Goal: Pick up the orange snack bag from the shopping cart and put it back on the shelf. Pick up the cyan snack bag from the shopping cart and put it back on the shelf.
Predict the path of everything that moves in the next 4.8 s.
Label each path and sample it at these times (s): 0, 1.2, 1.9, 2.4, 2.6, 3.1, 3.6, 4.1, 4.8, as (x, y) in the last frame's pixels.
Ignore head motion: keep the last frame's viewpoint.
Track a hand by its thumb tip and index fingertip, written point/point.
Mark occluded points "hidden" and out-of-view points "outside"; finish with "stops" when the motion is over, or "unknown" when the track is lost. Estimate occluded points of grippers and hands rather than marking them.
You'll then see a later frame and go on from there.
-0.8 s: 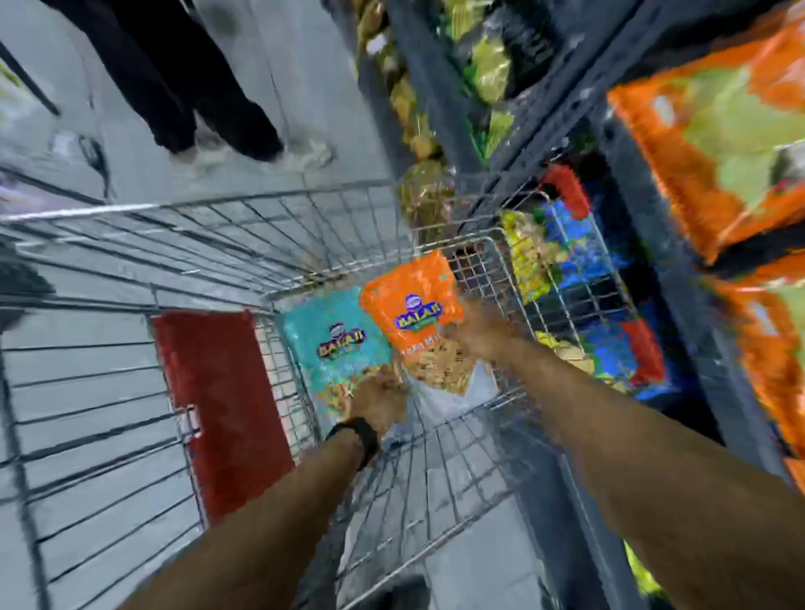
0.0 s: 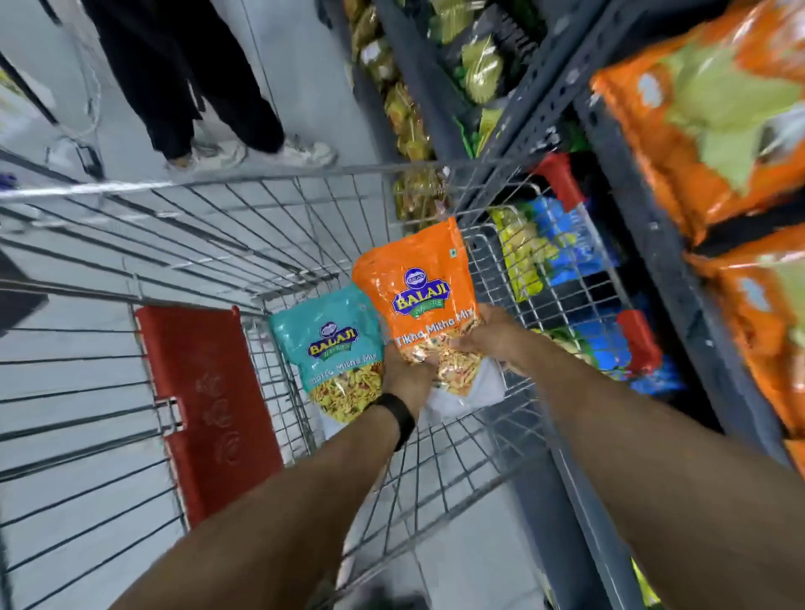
cyan Balaji Khatta Mitha Mix bag: (335, 358) (335, 358) (335, 358) (335, 358) (335, 358) (335, 364) (340, 368) (369, 302) hidden

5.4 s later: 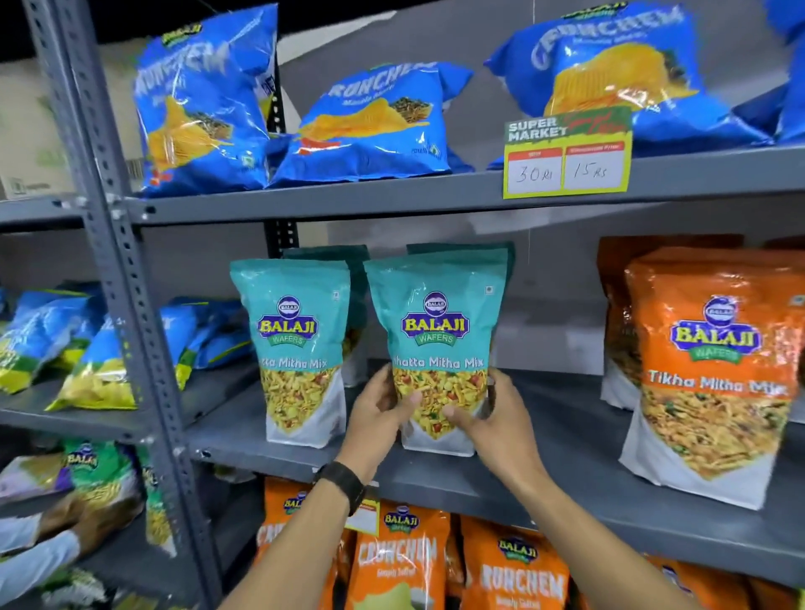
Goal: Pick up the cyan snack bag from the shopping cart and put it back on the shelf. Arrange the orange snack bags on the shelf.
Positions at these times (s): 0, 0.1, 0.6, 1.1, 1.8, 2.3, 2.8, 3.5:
cyan Balaji Khatta Mitha Mix bag: (438, 350) (438, 351) (438, 348) (428, 354) (412, 354) stops
cyan Balaji Khatta Mitha Mix bag: (297, 351) (297, 351) (295, 350) (285, 350) (279, 348) (340, 355) (340, 355) hidden
left hand: (418, 396)/(406, 368) (382, 393)/(368, 366) (337, 417)/(259, 357) (328, 415)/(251, 359) (323, 409)/(252, 370) (648, 442)/(618, 386) outside/(671, 365) outside/(679, 384)
right hand: (441, 407)/(472, 372) (441, 410)/(488, 364) (384, 405)/(476, 360) (371, 420)/(459, 369) (386, 414)/(481, 355) (755, 438)/outside outside outside

